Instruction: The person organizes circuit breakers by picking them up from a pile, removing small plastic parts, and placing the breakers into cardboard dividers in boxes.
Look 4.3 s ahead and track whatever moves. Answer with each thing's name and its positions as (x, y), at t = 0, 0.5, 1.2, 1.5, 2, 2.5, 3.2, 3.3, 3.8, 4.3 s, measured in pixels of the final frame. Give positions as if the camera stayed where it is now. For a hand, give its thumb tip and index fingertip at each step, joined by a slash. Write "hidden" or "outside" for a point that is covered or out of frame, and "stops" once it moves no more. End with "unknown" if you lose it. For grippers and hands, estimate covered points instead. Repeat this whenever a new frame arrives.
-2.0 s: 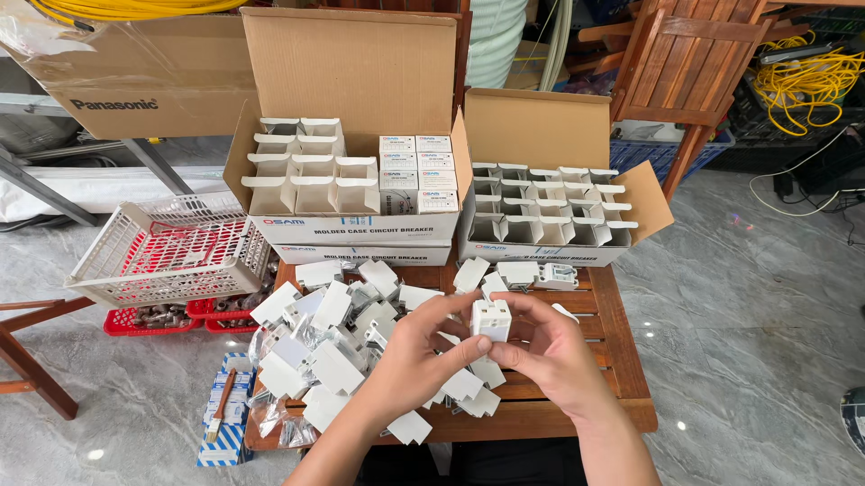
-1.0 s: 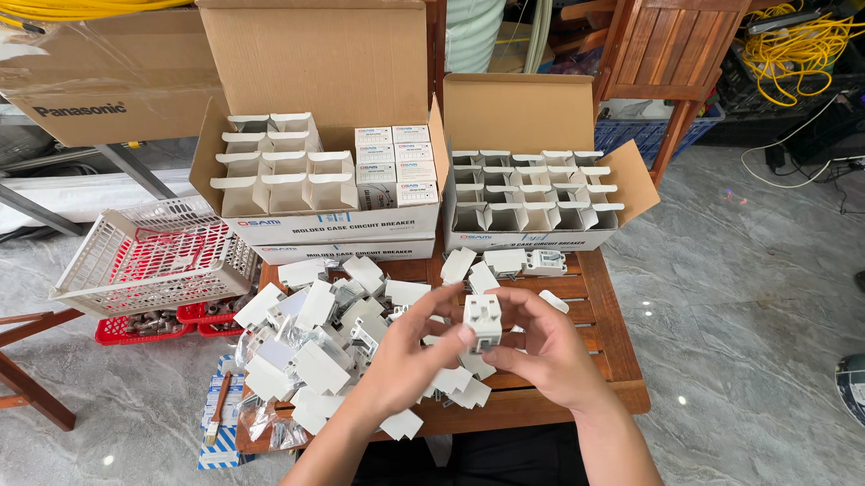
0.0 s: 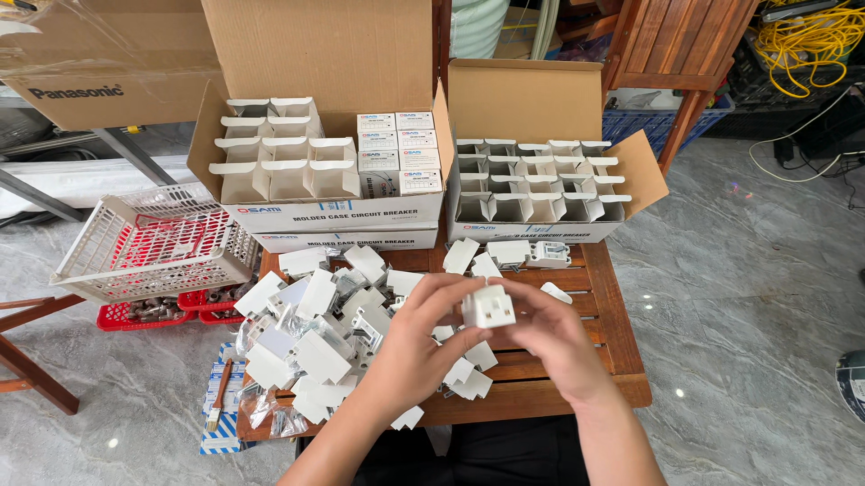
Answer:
white circuit breaker: (488, 308) (483, 311) (479, 311) (478, 308) (474, 311) (473, 313) (475, 314) (476, 313) (466, 323) (478, 334)
left hand: (484, 332)/(490, 285) (474, 311)/(473, 275) (475, 313)/(478, 301) (455, 309)/(473, 288) (470, 316)/(466, 293) (464, 309)/(476, 297) (476, 325)/(470, 307) (462, 314)/(466, 311) (442, 292)/(479, 315) (451, 307)/(495, 322)
right hand: (503, 328)/(489, 283) (485, 351)/(489, 286) (484, 339)/(484, 289) (487, 337)/(494, 288) (475, 338)/(484, 286) (493, 347)/(483, 289) (472, 337)/(479, 294) (472, 341)/(483, 297) (460, 338)/(472, 291) (471, 349)/(480, 311)

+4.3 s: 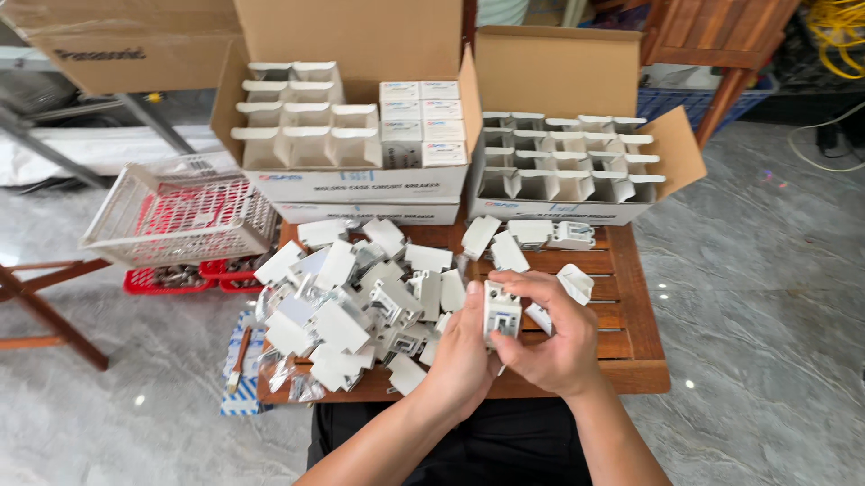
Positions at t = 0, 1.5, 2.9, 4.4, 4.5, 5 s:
white circuit breaker: (501, 313) (498, 317) (591, 317) (608, 313) (600, 311) (597, 309)
small white breaker box: (551, 305) (551, 305) (551, 305) (589, 306) (583, 306) (580, 304)
left hand: (475, 285)/(519, 302) (472, 288)/(515, 319) (589, 307)/(590, 299) (579, 336)/(582, 299) (569, 331)/(575, 291) (577, 330)/(565, 300)
right hand: (495, 327)/(506, 289) (487, 339)/(495, 305) (568, 336)/(586, 301) (599, 331)/(608, 301) (593, 329)/(598, 310) (598, 323)/(589, 319)

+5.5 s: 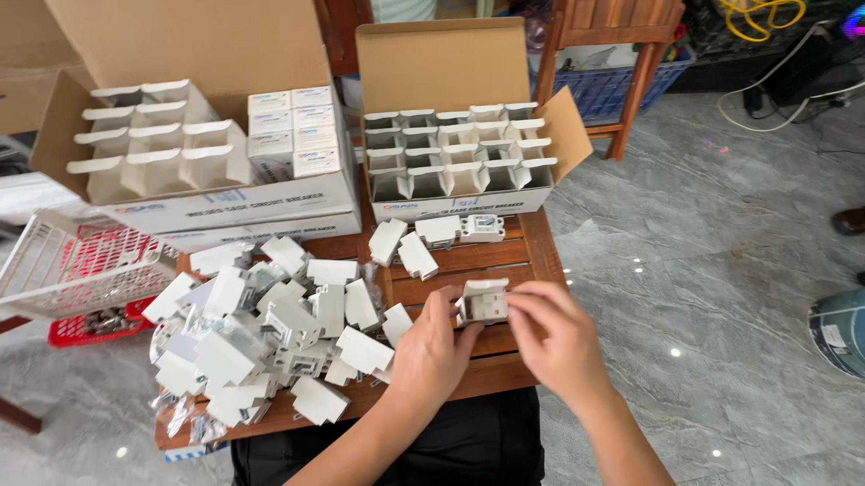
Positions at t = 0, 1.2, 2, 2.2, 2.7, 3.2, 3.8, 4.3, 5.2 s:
small white breaker box: (482, 305) (475, 300) (475, 300) (475, 300) (475, 300) (475, 300) (471, 300) (460, 303) (478, 297)
small clear bag of screws: hidden (460, 312) (457, 325) (458, 335) (476, 336) (477, 341) (467, 295) (455, 308) hidden
left hand: (478, 329)/(459, 299) (446, 308)/(447, 306) (455, 335)/(457, 331) (460, 344)/(465, 339) (463, 353)/(473, 330) (463, 340)/(476, 333) (455, 299)/(453, 279) (461, 322)/(456, 294) (465, 315)/(467, 311)
right hand: (510, 309)/(500, 301) (478, 332)/(473, 303) (465, 345)/(463, 331) (470, 342)/(469, 329) (482, 341)/(484, 328) (481, 341)/(482, 327) (483, 288)/(472, 291) (477, 306)/(467, 298) (494, 306)/(495, 262)

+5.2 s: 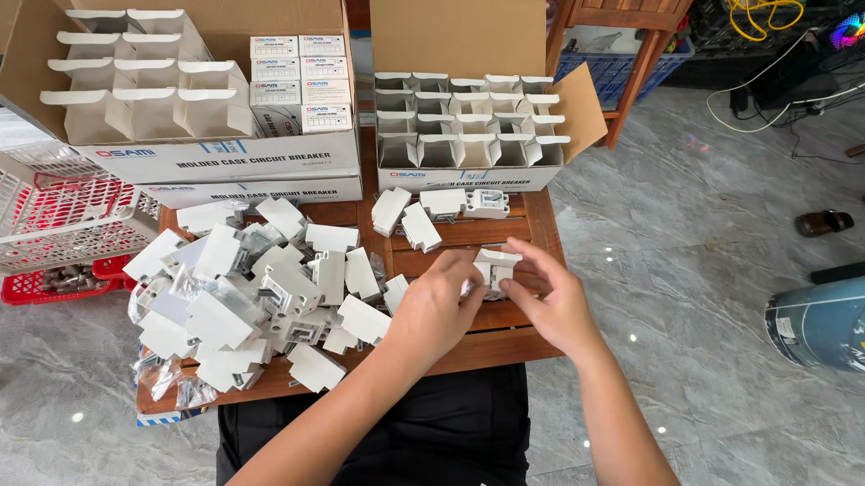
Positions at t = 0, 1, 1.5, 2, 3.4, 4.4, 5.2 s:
small white breaker box: (493, 274) (485, 278) (487, 278) (491, 268) (280, 123) stops
small white breaker box: (210, 77) (210, 77) (210, 77) (210, 77) (210, 77) (252, 55) (453, 297)
left hand: (475, 292)/(477, 288) (475, 287)/(485, 276) (469, 291)/(480, 279) (452, 291)/(467, 263) (240, 174)/(234, 148) (273, 189)/(262, 140) (356, 277)/(358, 263)
right hand: (503, 284)/(508, 241) (495, 291)/(489, 277) (499, 290)/(487, 276) (497, 289)/(487, 248) (252, 129)/(247, 112) (304, 0)/(287, 16) (420, 235)/(432, 206)

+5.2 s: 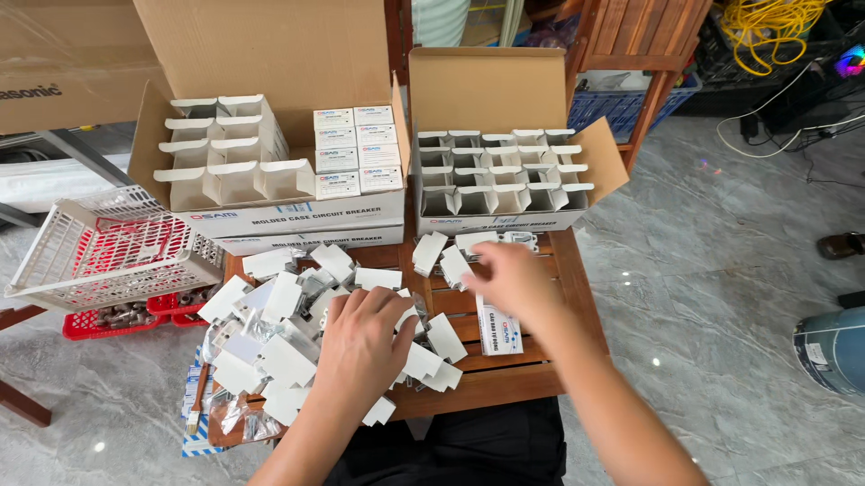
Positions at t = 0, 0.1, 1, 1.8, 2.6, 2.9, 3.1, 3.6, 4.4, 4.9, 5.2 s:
white circuit breaker: (456, 267) (459, 265) (428, 288) (445, 305) (442, 297) (434, 299) (439, 299) (437, 281) (421, 294) (439, 287) (449, 286)
left hand: (410, 317)/(411, 304) (421, 319)/(419, 305) (427, 313)/(416, 268) (430, 325)/(439, 280) (426, 300)/(429, 271) (434, 320)/(428, 272) (440, 339)/(432, 262) (443, 305)/(419, 247) (395, 246)/(440, 259) (420, 268)/(445, 270) (428, 278)/(446, 286)
right hand: (462, 276)/(470, 247) (450, 285)/(466, 247) (438, 319)/(432, 268) (460, 309)/(438, 275) (438, 334)/(438, 275) (463, 298)/(443, 261) (450, 313)/(440, 262) (425, 330)/(435, 249) (411, 317)/(418, 271) (416, 323)/(431, 253) (421, 329)/(441, 243)

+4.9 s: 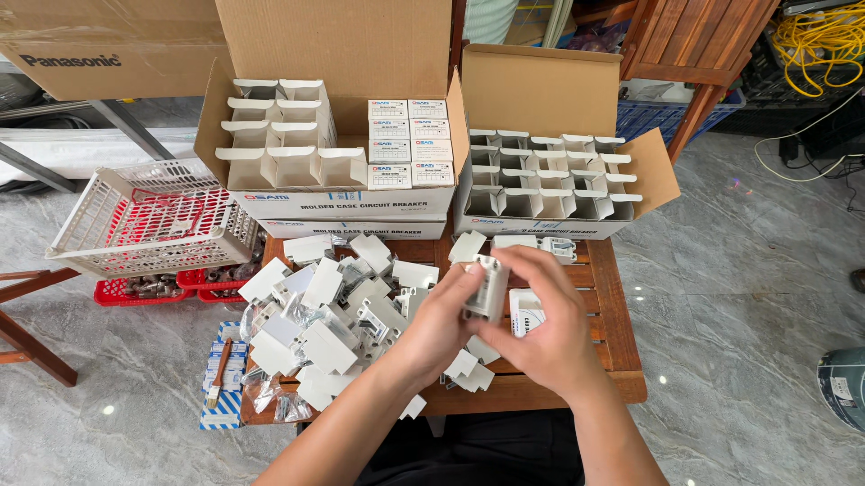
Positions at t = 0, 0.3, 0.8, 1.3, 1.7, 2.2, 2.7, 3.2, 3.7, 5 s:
small white breaker box: (528, 317) (528, 317) (528, 317) (528, 317) (528, 317) (528, 317) hidden hidden hidden (563, 319)
white circuit breaker: (487, 289) (497, 289) (510, 292) (510, 282) (503, 283) (498, 280) (506, 299) (513, 298) (541, 298) (583, 301)
left hand: (473, 268)/(494, 272) (483, 280)/(496, 288) (505, 301)/(491, 255) (500, 317)/(492, 252) (497, 302)/(492, 258) (497, 309)/(492, 255) (510, 301)/(517, 275) (526, 328)/(525, 286) (547, 321)/(538, 324) (529, 345)/(542, 293)
right hand: (470, 324)/(493, 255) (472, 329)/(500, 245) (501, 311)/(512, 268) (513, 306)/(515, 247) (490, 308)/(504, 260) (512, 296)/(514, 243) (523, 302)/(495, 259) (531, 314)/(505, 271) (556, 315)/(539, 284) (582, 305)/(588, 303)

